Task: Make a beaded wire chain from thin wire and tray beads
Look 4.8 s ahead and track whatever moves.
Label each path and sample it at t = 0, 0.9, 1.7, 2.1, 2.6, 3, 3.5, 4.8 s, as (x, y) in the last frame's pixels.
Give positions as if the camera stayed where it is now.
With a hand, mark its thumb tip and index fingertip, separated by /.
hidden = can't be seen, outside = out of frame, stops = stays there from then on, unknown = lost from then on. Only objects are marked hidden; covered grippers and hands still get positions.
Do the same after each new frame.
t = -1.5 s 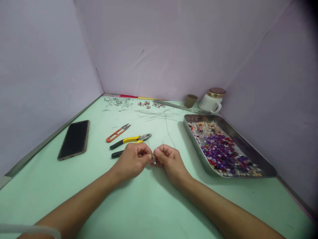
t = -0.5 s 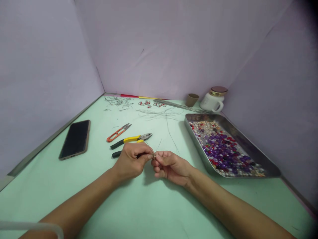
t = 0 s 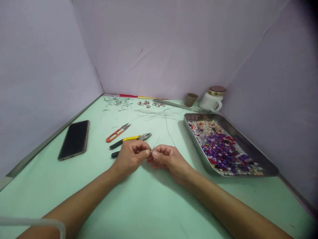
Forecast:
beaded wire chain piece: (152, 153) (152, 155) (149, 159) (150, 156) (150, 155) (151, 155) (152, 154) (154, 150)
left hand: (150, 152)/(151, 156) (150, 153)/(152, 154) (152, 154)/(148, 157) (148, 145)/(150, 144) (148, 152)/(151, 151) (149, 155)/(151, 152) (151, 157)/(155, 150) (152, 150)/(157, 151)
right hand: (152, 152)/(152, 156) (153, 152)/(154, 158) (150, 164)/(151, 168) (151, 160)/(151, 163) (151, 159)/(151, 161) (151, 158)/(153, 161) (153, 156)/(155, 161) (152, 152)/(153, 156)

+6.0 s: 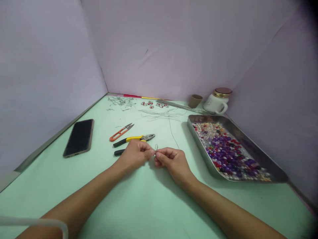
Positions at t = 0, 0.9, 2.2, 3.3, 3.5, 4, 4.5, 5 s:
beaded wire chain piece: (155, 153) (151, 161) (154, 158) (156, 160) (154, 154) stops
left hand: (153, 153)/(152, 158) (151, 155)/(150, 158) (146, 159)/(150, 160) (152, 164)/(152, 167) (152, 157)/(152, 160) (153, 158)/(153, 161) (151, 158)/(150, 161) (148, 159)/(150, 162)
right hand: (155, 154)/(155, 155) (153, 165)/(154, 167) (156, 150)/(157, 153) (156, 151)/(157, 155) (154, 155)/(155, 154) (154, 157)/(156, 159) (156, 157)/(155, 159) (156, 158)/(153, 158)

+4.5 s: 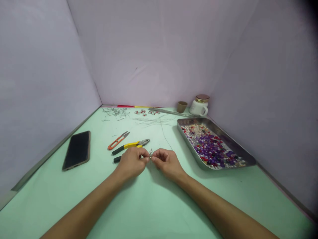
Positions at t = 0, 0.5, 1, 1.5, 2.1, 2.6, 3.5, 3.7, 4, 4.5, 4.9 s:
beaded wire chain piece: (150, 155) (149, 156) (151, 157) (152, 162) (153, 155) stops
left hand: (149, 159)/(148, 163) (146, 161)/(148, 163) (148, 161)/(148, 165) (150, 167)/(147, 172) (153, 158)/(151, 163) (154, 158)/(151, 164) (153, 157)/(153, 161) (153, 158)/(153, 162) (153, 159)/(152, 164) (153, 161)/(153, 166) (153, 158)/(152, 163)
right hand: (152, 158)/(152, 160) (153, 159)/(150, 160) (153, 152)/(152, 155) (154, 161)/(153, 162) (158, 148)/(155, 151) (155, 153)/(153, 153) (154, 158)/(154, 157) (154, 160)/(154, 158) (155, 160)/(154, 159) (155, 157)/(155, 157) (155, 155)/(153, 156)

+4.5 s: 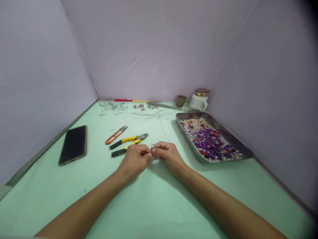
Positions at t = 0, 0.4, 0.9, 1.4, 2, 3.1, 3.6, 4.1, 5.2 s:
left hand: (151, 154)/(150, 160) (151, 152)/(150, 157) (150, 152)/(150, 155) (150, 150)/(148, 153) (151, 147)/(150, 151) stops
right hand: (153, 151)/(153, 151) (153, 149)/(151, 150) (154, 151)/(154, 153) (157, 153)/(155, 152) (205, 135)/(197, 126) (202, 136)/(197, 136) (203, 141)/(197, 139) (211, 152)/(205, 149) (206, 148)/(199, 148)

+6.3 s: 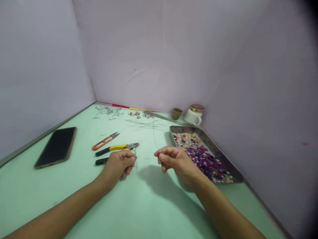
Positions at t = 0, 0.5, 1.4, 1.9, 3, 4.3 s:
beaded wire chain piece: (136, 156) (131, 151) (136, 158) (136, 167) (139, 164) (141, 170)
red bead: (158, 155) (140, 170) (138, 174) (133, 177) (139, 166) hidden
left hand: (137, 157)/(133, 163) (133, 154)/(131, 158) (136, 163)/(136, 168) (135, 170)/(133, 173) (139, 160)/(137, 167) (137, 169)/(134, 174)
right hand: (158, 156)/(156, 157) (138, 175)/(139, 170) (136, 178)/(139, 175) (145, 164)/(144, 164) (142, 170)/(144, 165) (140, 169)/(141, 170)

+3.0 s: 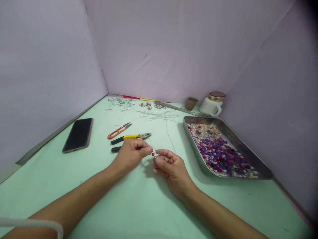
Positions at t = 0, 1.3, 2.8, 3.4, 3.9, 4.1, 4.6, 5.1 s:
beaded wire chain piece: (153, 152) (155, 158) (151, 164) (156, 156) (150, 161) (148, 165) (153, 157) (153, 157)
left hand: (153, 149)/(151, 155) (152, 157)/(148, 162) (149, 154)/(148, 160) (151, 153)/(145, 158) (145, 149)/(148, 153) (143, 153)/(147, 158) (149, 142)/(152, 141) (150, 157)/(152, 163)
right hand: (157, 158)/(157, 153) (155, 157)/(155, 158) (150, 166)/(153, 172) (155, 158)/(156, 161) (151, 163)/(153, 167) (150, 168)/(151, 173) (152, 159)/(154, 162) (152, 158)/(154, 162)

